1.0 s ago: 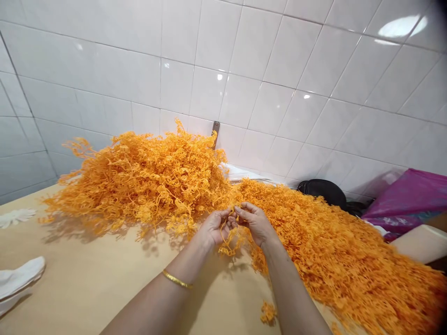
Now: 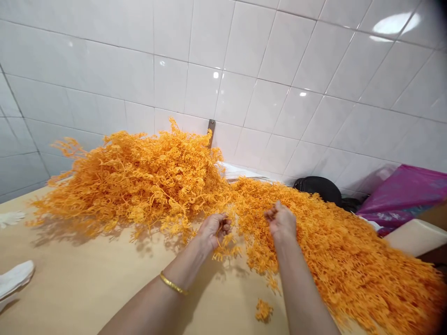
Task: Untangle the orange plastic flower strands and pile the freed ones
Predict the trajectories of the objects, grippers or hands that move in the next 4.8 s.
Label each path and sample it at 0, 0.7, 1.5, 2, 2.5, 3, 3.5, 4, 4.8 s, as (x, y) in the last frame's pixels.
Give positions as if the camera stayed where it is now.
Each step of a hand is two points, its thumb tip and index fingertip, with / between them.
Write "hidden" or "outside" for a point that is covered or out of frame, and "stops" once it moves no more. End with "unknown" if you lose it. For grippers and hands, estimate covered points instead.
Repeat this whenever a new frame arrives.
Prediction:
short orange plastic flower strand: (227, 233) (229, 235) (230, 239) (228, 239) (224, 223) (223, 221) (225, 214) (226, 224) (226, 227)
right hand: (269, 197)/(272, 206) (231, 213)/(234, 215) (249, 201)/(250, 210) (251, 200)/(252, 208) (316, 231)/(328, 250) (256, 215)/(253, 217) (238, 197)/(239, 206) (261, 199)/(263, 204) (228, 216)/(232, 215)

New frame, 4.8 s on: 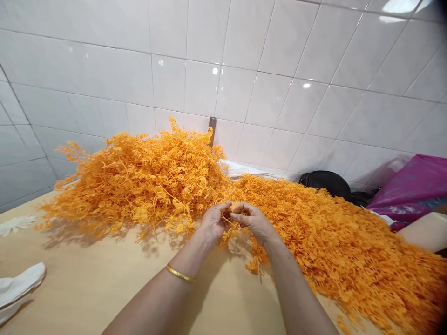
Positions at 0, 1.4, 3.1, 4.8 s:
short orange plastic flower strand: (231, 226) (232, 222) (228, 222) (238, 221)
left hand: (231, 204)/(229, 204) (229, 204)/(228, 205) (225, 201)/(224, 201) (233, 195)/(239, 205)
right hand: (233, 215)/(236, 213) (232, 207)/(232, 209) (236, 214)/(235, 213) (247, 199)/(249, 207)

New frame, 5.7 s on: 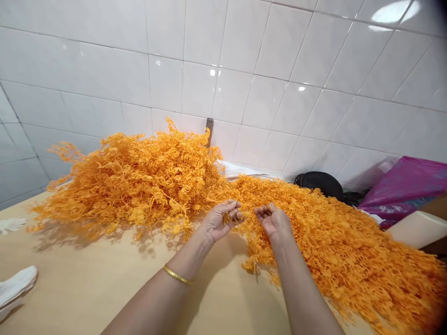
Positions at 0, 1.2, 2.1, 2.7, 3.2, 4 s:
short orange plastic flower strand: (230, 217) (230, 222) (237, 219) (234, 235) (228, 223) (239, 223)
left hand: (235, 206)/(234, 205) (219, 197)/(232, 207) (231, 204)/(235, 206) (236, 219)/(232, 216) (226, 210)/(222, 209) (236, 222)/(233, 218)
right hand: (262, 197)/(266, 204) (233, 211)/(234, 205) (241, 202)/(241, 207) (261, 197)/(265, 202) (234, 210)/(236, 210) (232, 210)/(235, 212)

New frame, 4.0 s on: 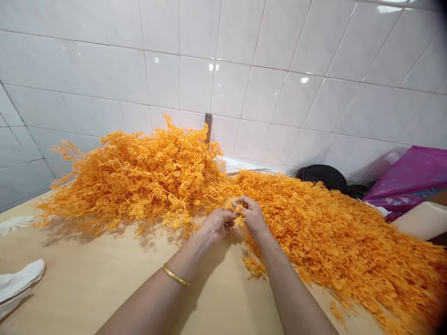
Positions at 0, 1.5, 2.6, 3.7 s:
left hand: (236, 216)/(233, 212) (235, 216)/(232, 215) (234, 209)/(239, 216) (232, 224)/(225, 221)

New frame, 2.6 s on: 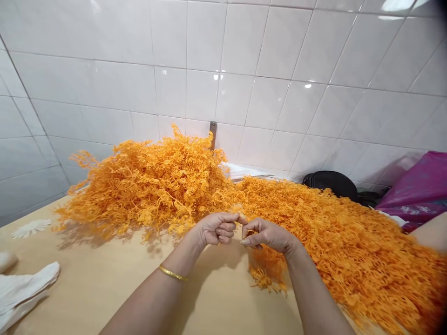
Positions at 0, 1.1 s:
left hand: (239, 216)/(244, 223) (238, 232)/(230, 228)
right hand: (244, 244)/(247, 247) (291, 186)/(283, 189)

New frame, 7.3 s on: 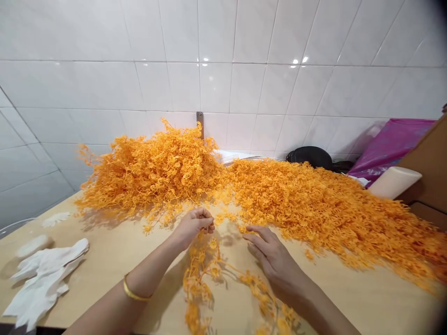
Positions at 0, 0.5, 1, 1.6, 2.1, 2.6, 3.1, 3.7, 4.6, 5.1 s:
long branched orange plastic flower strand: (213, 268) (217, 237) (220, 237) (227, 238) (225, 238) (227, 241) stops
left hand: (215, 220)/(211, 221) (224, 199)/(223, 205) (219, 199)/(221, 204) (229, 202)/(235, 198) (232, 198)/(234, 200) (237, 200)/(239, 202) (228, 198)/(227, 201) (230, 195)/(226, 205) (231, 198)/(229, 206) (220, 194)/(220, 200)
right hand: (252, 246)/(240, 242) (244, 200)/(243, 196) (242, 175)/(240, 181) (230, 187)/(234, 192) (225, 192)/(228, 196) (242, 179)/(244, 182) (234, 187)/(233, 186) (225, 188)/(231, 193) (238, 180)/(242, 187) (223, 192)/(229, 196)

